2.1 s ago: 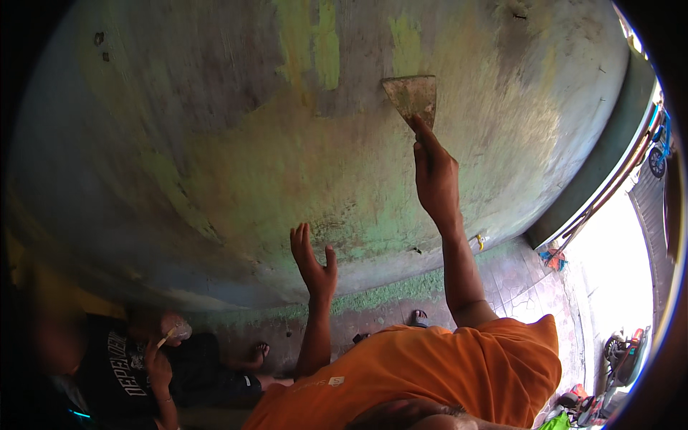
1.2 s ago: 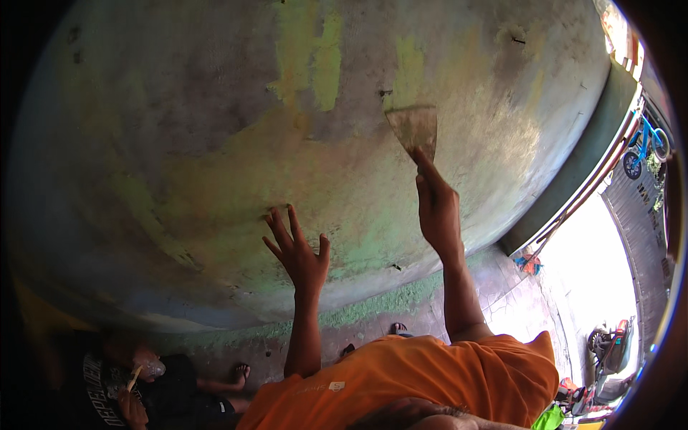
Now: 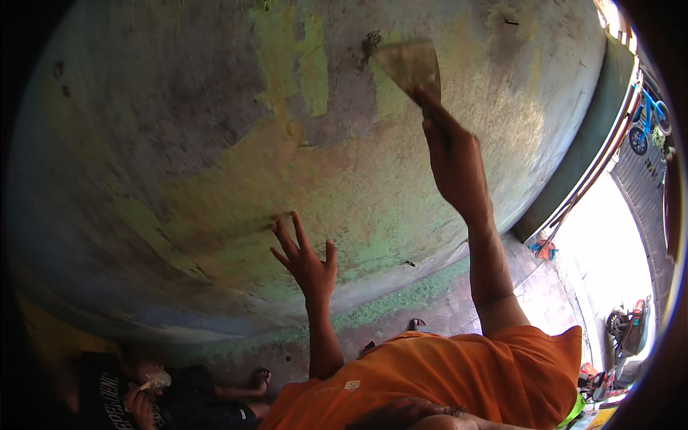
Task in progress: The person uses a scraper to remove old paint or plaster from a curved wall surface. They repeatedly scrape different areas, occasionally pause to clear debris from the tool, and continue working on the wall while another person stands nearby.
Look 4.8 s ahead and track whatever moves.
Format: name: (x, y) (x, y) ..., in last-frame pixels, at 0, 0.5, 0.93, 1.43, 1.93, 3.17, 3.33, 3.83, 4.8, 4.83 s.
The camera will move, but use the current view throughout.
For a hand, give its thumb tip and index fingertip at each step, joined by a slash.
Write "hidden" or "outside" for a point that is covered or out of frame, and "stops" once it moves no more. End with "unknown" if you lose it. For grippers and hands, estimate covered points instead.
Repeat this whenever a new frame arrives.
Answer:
wide metal paint scraper: (416, 78) (414, 67) outside (399, 170) (404, 145) (385, 49) (388, 30) (391, 137) stops
right hand: (431, 126)/(421, 98) (424, 97)/(412, 70) (421, 44)/(407, 14) (405, 204)/(401, 178) (411, 170)/(403, 139) (405, 107)/(392, 74) (407, 93)/(395, 61) (400, 189)/(397, 157) stops

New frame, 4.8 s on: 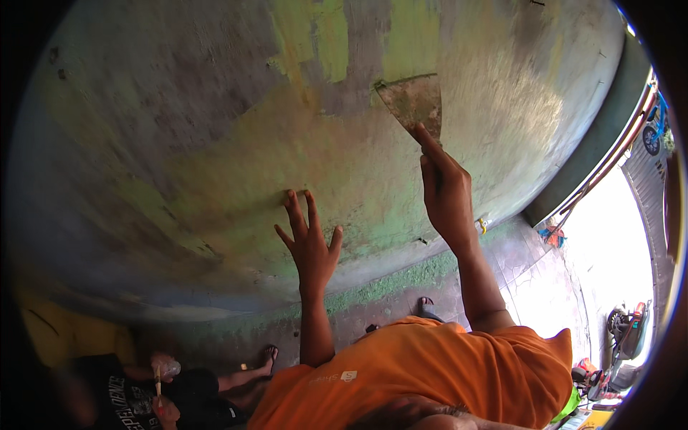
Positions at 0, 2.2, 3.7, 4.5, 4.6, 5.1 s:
wide metal paint scraper: (417, 113) (432, 28) (466, 230) (393, 122) (390, 123) (394, 99)
right hand: (425, 166)/(420, 134) (437, 48)/(425, 24) (471, 246)/(469, 234) (395, 159)/(377, 145) (395, 160)/(378, 149) (398, 147)/(385, 147)

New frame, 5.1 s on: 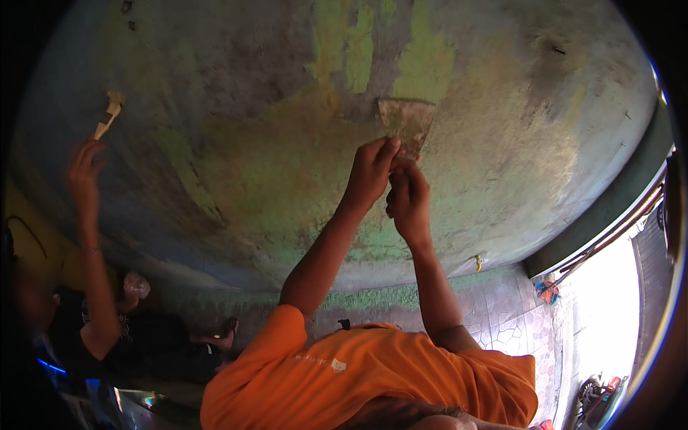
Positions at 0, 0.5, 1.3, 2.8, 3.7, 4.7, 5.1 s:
wide metal paint scraper: (405, 134) (407, 145) (413, 129) (354, 169) (351, 142) (360, 153) (356, 139)
left hand: (394, 146)/(395, 165) (399, 143)/(402, 166) (410, 117)/(413, 142) (351, 168)/(363, 187) (345, 162)/(351, 175) (356, 149)/(354, 175) (353, 132)/(353, 159)
right hand: (399, 177)/(388, 175) (401, 179)/(392, 179) (408, 160)/(397, 160) (359, 213)/(357, 202) (364, 193)/(356, 191) (360, 195)/(356, 188) (362, 176)/(350, 189)

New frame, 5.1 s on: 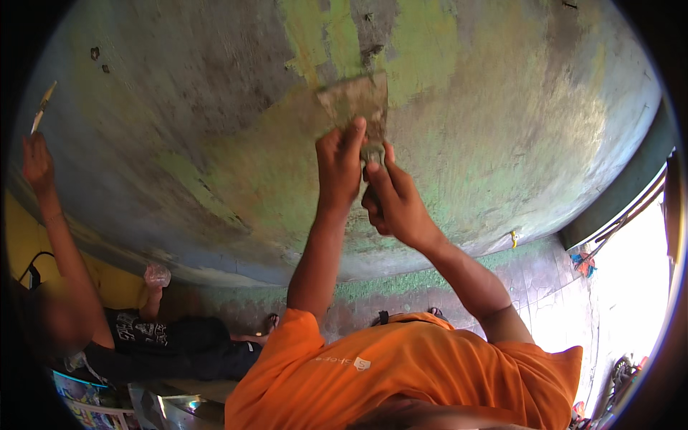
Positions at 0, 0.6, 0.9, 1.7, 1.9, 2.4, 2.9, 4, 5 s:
wide metal paint scraper: (361, 117) (348, 55) (347, 50) (314, 33) (352, 125) (365, 65) (352, 85) (366, 108) (369, 88)
left hand: (357, 110)/(363, 139) (344, 65)/(349, 97) (346, 49)/(356, 80) (312, 27)/(326, 53) (345, 127)/(362, 143) (361, 54)/(368, 80) (348, 80)/(363, 96) (360, 107)/(368, 134) (364, 79)/(375, 101)
right hand: (372, 156)/(362, 172) (360, 120)/(359, 110) (359, 103)/(358, 95) (326, 86)/(323, 86) (364, 176)/(354, 171) (378, 98)/(365, 121) (372, 136)/(360, 128) (380, 156)/(369, 157) (374, 126)/(364, 150)

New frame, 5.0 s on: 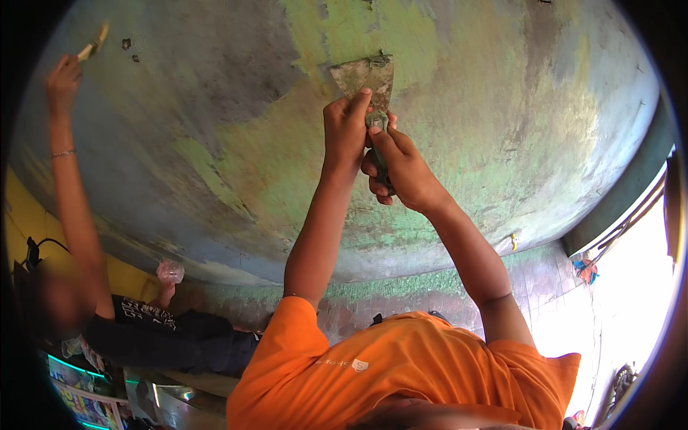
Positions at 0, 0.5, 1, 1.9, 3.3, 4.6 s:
wide metal paint scraper: (370, 95) (369, 82) (366, 18) (363, 46) (358, 167) (347, 160)
left hand: (366, 88)/(376, 106) (364, 76)/(370, 100) outside/(367, 8) (354, 37)/(367, 45) (355, 177)/(378, 180) (346, 167)/(368, 184)
right hand: (374, 126)/(365, 147) (375, 112)/(367, 132) (366, 29)/(356, 54) (376, 83)/(369, 76) (369, 203)/(364, 193) (353, 206)/(350, 212)

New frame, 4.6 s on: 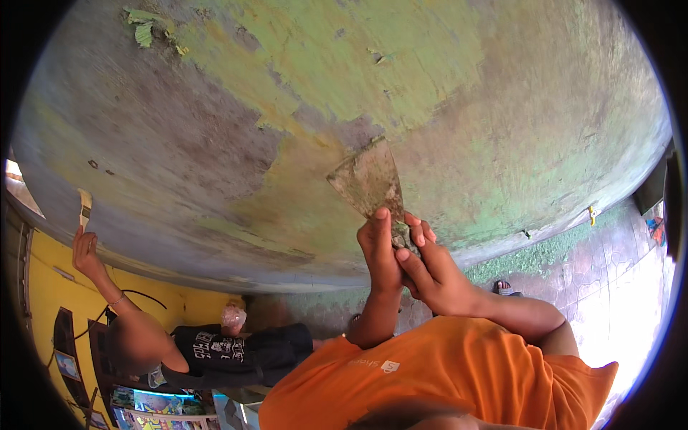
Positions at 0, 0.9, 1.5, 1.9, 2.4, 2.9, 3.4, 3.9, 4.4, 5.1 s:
wide metal paint scraper: (381, 198) (379, 177) (380, 181) (376, 185) (384, 182) (388, 191) (362, 173) (364, 176) (381, 192) (350, 173)
left hand: (379, 215)/(413, 228) (378, 194)/(417, 210) (376, 189)/(416, 203) (368, 198)/(411, 214) (380, 200)/(417, 218) (376, 186)/(411, 204) (361, 187)/(402, 200) (360, 197)/(400, 208) (373, 185)/(405, 199) (339, 173)/(382, 186)
right hand: (399, 258)/(399, 256) (406, 241)/(399, 231) (403, 234)/(402, 230) (397, 252)/(399, 246) (404, 247)/(406, 253) (406, 235)/(404, 232) (396, 233)/(399, 243) (400, 250)/(401, 239) (396, 233)/(399, 213) (372, 228)/(381, 236)

